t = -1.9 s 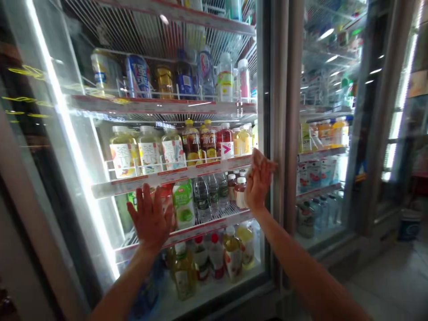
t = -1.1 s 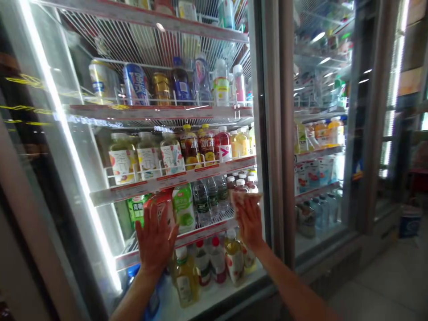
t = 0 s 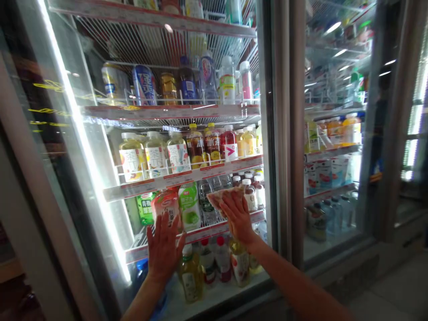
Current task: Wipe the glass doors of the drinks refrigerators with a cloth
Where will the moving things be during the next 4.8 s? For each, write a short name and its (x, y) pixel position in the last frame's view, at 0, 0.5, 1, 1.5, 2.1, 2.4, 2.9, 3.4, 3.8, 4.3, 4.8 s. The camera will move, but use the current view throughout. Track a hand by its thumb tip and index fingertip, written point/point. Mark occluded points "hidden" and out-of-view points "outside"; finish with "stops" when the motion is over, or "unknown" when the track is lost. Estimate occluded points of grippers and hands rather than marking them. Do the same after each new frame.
beige wiping cloth: (225, 197) (252, 178) (253, 171) (218, 188) (229, 181) (257, 168) (212, 174) (145, 176) (119, 176) (109, 176) (121, 188)
left hand: (182, 232)/(179, 219) (176, 208)/(164, 194) (176, 209)/(164, 195) (175, 210)/(165, 196) (175, 210)/(165, 195) (175, 210)/(165, 195) (215, 195)/(214, 175) (166, 187)/(147, 170) (151, 185)/(129, 169) (143, 179)/(113, 167) (149, 193)/(124, 180)
right hand: (233, 207)/(226, 196) (239, 194)/(239, 180) (241, 191)/(244, 174) (222, 201)/(215, 186) (229, 196)/(227, 180) (243, 187)/(248, 170) (220, 197)/(221, 174) (230, 182)/(231, 165) stops

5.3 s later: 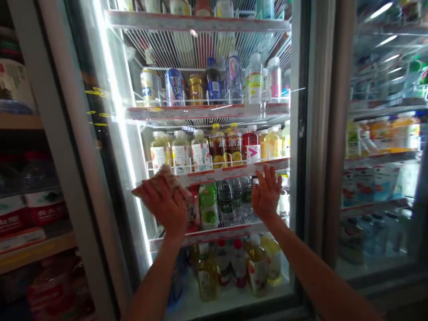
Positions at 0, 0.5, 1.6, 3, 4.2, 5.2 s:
beige wiping cloth: (163, 182) hidden (225, 180) (215, 117) (238, 153) (302, 153)
right hand: (255, 185)/(257, 168) (254, 185)/(257, 167) (254, 176)/(255, 157) (209, 140)/(207, 125) (249, 167)/(244, 147) (275, 175)/(287, 156)

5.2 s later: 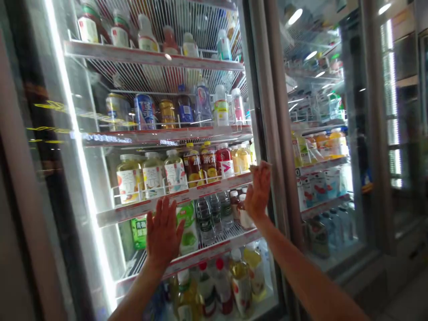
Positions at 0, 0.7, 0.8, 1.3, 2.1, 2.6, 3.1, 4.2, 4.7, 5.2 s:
beige wiping cloth: (261, 169) (256, 184) (255, 184) (223, 209) (240, 222) (232, 237) (236, 216) (230, 210) (231, 196) (257, 186)
left hand: (182, 220)/(174, 203) (192, 233)/(182, 215) (192, 233)/(182, 216) (189, 232)/(183, 216) (187, 250)/(185, 235) (186, 250)/(185, 235) (188, 250)/(185, 235) (172, 241)/(157, 228) stops
right hand: (243, 190)/(249, 173) (242, 204)/(242, 189) (241, 205)/(246, 189) (227, 228)/(225, 209) (236, 246)/(239, 228) (234, 256)/(231, 237) (234, 236)/(232, 218) (233, 228)/(232, 212) (229, 215)/(228, 199) (245, 206)/(249, 189)

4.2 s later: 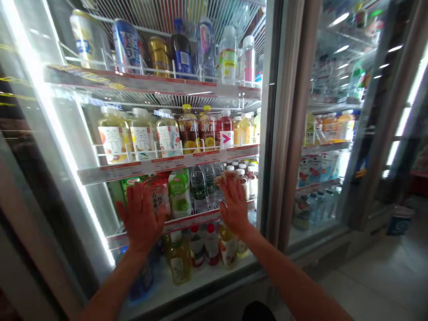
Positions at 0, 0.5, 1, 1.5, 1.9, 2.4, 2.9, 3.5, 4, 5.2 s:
beige wiping cloth: (227, 179) (230, 165) (261, 158) (239, 154) (237, 173) (227, 185) (229, 192) (267, 170) (232, 158) (249, 147)
left hand: (165, 203)/(149, 187) (165, 204)/(150, 187) (165, 204)/(150, 188) (165, 204)/(149, 189) (163, 208)/(150, 192) (168, 210)/(157, 195) (177, 210)/(170, 194) (177, 209)/(170, 195) (175, 210)/(170, 196) (173, 186)/(160, 168)
right hand: (228, 197)/(230, 181) (226, 184)/(228, 167) (244, 177)/(252, 160) (224, 180)/(231, 161) (222, 197)/(227, 181) (223, 205)/(226, 189) (230, 209)/(231, 194) (245, 188)/(257, 173) (225, 181)/(232, 163) (237, 169)/(247, 149)

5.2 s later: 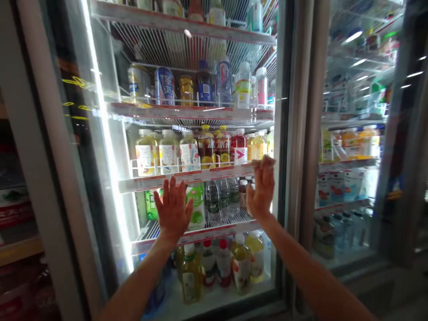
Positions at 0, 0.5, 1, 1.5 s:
beige wiping cloth: (263, 164) (235, 172) (232, 175) (251, 166)
right hand: (251, 184)/(261, 166) (235, 192)/(237, 175) (233, 194)/(231, 177) (242, 188)/(246, 171)

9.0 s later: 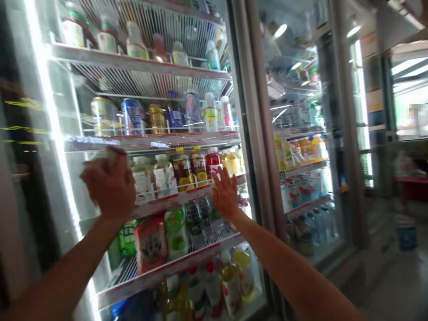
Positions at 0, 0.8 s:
beige wiping cloth: (107, 159) (142, 163)
left hand: (143, 176)/(143, 158) (160, 188)/(163, 168)

